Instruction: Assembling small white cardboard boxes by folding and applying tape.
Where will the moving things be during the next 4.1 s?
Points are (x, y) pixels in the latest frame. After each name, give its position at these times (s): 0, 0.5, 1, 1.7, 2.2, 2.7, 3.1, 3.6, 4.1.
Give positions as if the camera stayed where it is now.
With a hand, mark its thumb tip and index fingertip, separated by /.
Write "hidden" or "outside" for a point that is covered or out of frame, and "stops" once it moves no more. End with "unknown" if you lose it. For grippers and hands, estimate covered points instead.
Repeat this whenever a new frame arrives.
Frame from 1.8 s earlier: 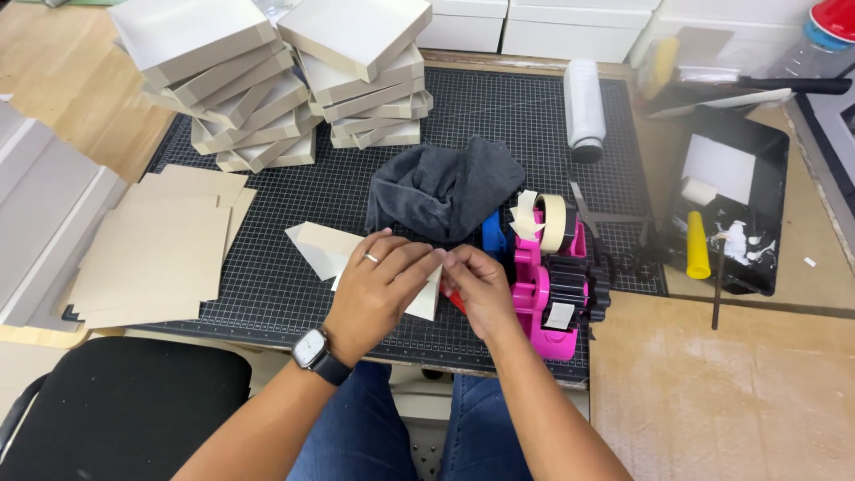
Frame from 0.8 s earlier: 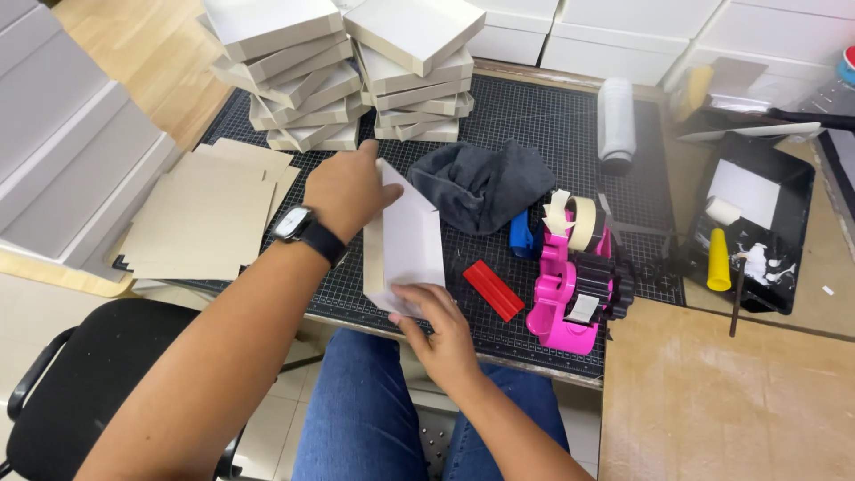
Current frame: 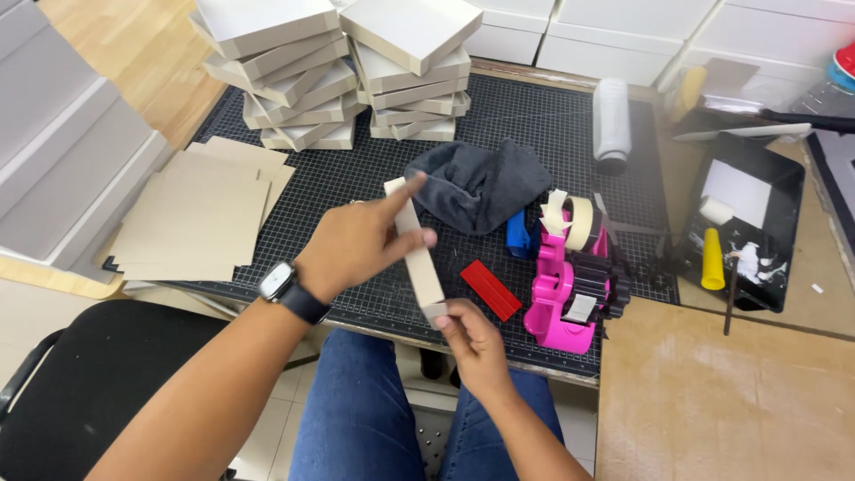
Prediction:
shallow white cardboard box: (414, 254) (418, 256) (394, 256) (393, 262) stops
long thin glue brush: (731, 291) (731, 291) (734, 291) (820, 332) (561, 355) (558, 356) (563, 351) (575, 348) (773, 316)
left hand: (431, 238)/(421, 176) (481, 326)/(490, 285) (461, 306)/(476, 264) (457, 304)/(463, 274) (458, 299)/(458, 274) (460, 302)/(474, 251) (461, 302)/(477, 241) stops
right hand: (441, 320)/(436, 318) (502, 318)/(506, 284) (703, 312)/(733, 291) (820, 311)/(809, 306) (569, 365)/(556, 348) (559, 361)/(547, 344) (571, 363)/(560, 346) (580, 355)/(566, 341) (776, 306)/(771, 297)

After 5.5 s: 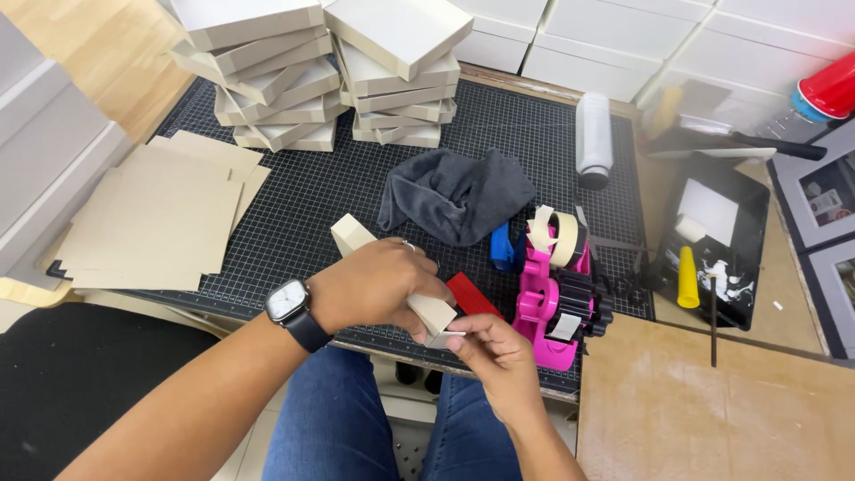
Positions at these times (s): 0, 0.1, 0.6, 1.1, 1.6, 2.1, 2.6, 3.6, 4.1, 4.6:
shallow white cardboard box: (394, 281) (396, 278) (405, 259) (403, 252) (408, 253) stops
left hand: (422, 347)/(449, 306) (422, 345)/(447, 305) (411, 325)/(458, 275) (413, 320)/(427, 280) (416, 318)/(435, 282) (420, 318)/(437, 284) (429, 316)/(439, 284) stops
right hand: (450, 342)/(451, 327) (452, 336)/(451, 324) (430, 319)/(425, 315) (425, 315)/(420, 314) (425, 316)/(420, 313) (425, 317)/(420, 316) (425, 317)/(422, 311) (435, 320)/(439, 309) (437, 322)/(444, 309) (437, 316)/(437, 305)

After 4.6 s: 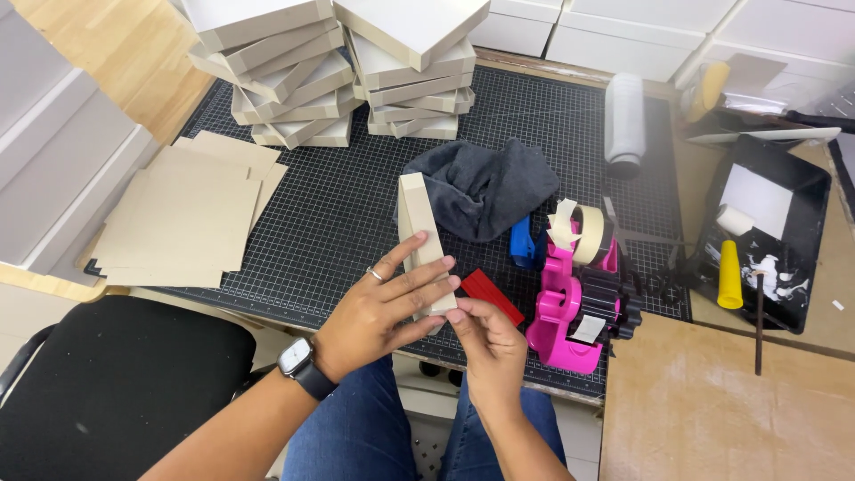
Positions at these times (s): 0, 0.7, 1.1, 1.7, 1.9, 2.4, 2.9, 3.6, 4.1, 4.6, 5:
small piece of masking tape: (588, 329) (588, 329) (588, 329) (588, 329) (591, 326) (471, 329) (447, 307) (442, 306) (445, 310) (442, 310) hidden
right hand: (452, 315)/(453, 304) (454, 314)/(454, 302) (456, 317)/(459, 295) (620, 336)/(622, 335) (596, 332)/(607, 329) (481, 338)/(506, 288) (460, 306)/(486, 275) (451, 300)/(480, 274) (449, 313)/(460, 284) (445, 313)/(444, 324) (433, 326)/(439, 313)

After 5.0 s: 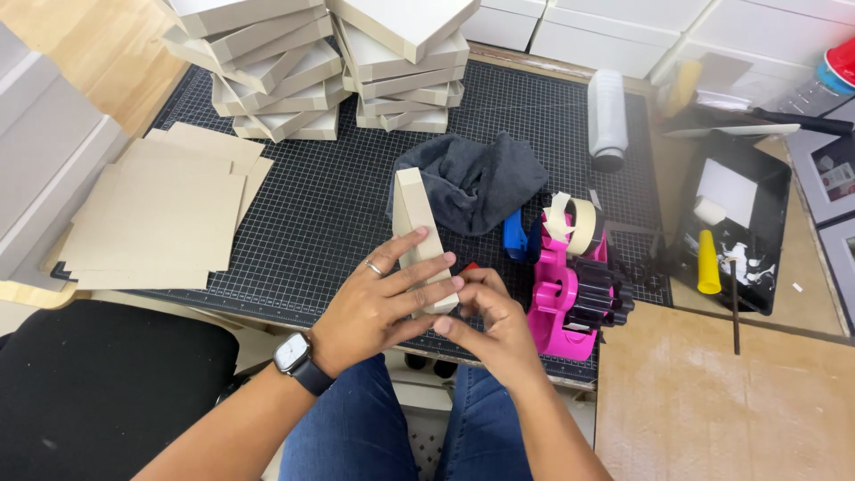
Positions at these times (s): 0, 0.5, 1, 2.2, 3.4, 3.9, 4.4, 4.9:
shallow white cardboard box: (422, 244) (423, 245) (425, 247) (414, 255) (405, 314) (358, 253) (394, 268) (400, 295)
red plastic scraper: (472, 269) (472, 269) (472, 269) (476, 292) (439, 328) (488, 307) (496, 304) (504, 301)
left hand: (440, 314)/(457, 283) (442, 316)/(464, 285) (444, 328)/(466, 285) (412, 327)/(442, 290) (445, 335)/(418, 322) (413, 314)/(399, 326) (424, 358)/(425, 363) (431, 284)/(448, 272)
right hand: (437, 322)/(442, 308) (441, 313)/(440, 310) (435, 315)/(443, 312) (469, 311)/(492, 267) (466, 323)/(453, 306) (497, 314)/(501, 278) (457, 287)/(456, 265) (446, 327)/(464, 277)

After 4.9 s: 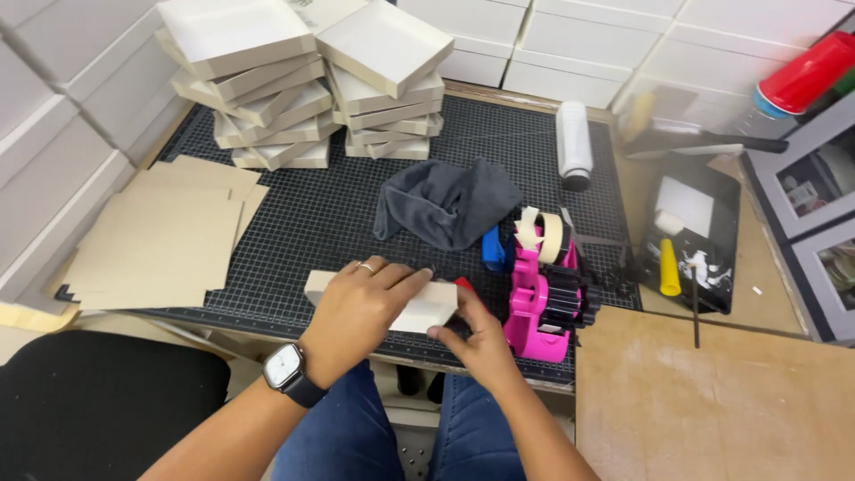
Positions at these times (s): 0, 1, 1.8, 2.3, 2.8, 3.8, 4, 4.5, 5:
shallow white cardboard box: (385, 302) (398, 285) (397, 284) (400, 290) stops
long thin glue brush: (695, 306) (732, 304) (765, 325) (579, 329) (568, 321) (584, 330) (576, 320) (580, 320) (587, 325)
left hand: (411, 287)/(426, 277) (423, 265)/(421, 252) (431, 269)/(409, 275) (437, 279)/(414, 286) stops
right hand: (429, 334)/(444, 287) (730, 297)/(726, 294) (763, 310)/(754, 311) (577, 320)/(562, 313) (567, 312)/(553, 307) (589, 321)/(567, 319) (580, 314)/(560, 310) (587, 310)/(567, 308) (595, 314)/(576, 316)

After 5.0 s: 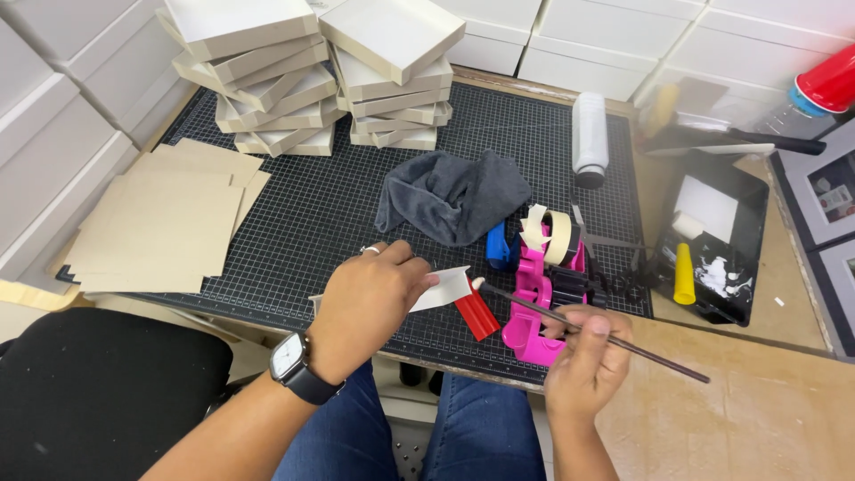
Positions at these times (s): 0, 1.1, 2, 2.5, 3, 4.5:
shallow white cardboard box: (395, 290) (394, 294) (388, 259) stops
long thin glue brush: (590, 333) (599, 341) (490, 390) (474, 393) (478, 392) (488, 392)
left hand: (434, 278)/(411, 288) (434, 285)/(413, 289) (403, 219)/(403, 179) (406, 219)/(405, 178) (406, 220)/(406, 179) (412, 222)/(414, 181)
right hand: (600, 322)/(580, 322) (610, 329)/(592, 329) (481, 381)/(470, 366) (455, 378)/(445, 366) (474, 394)/(463, 374) (476, 387)/(464, 372)

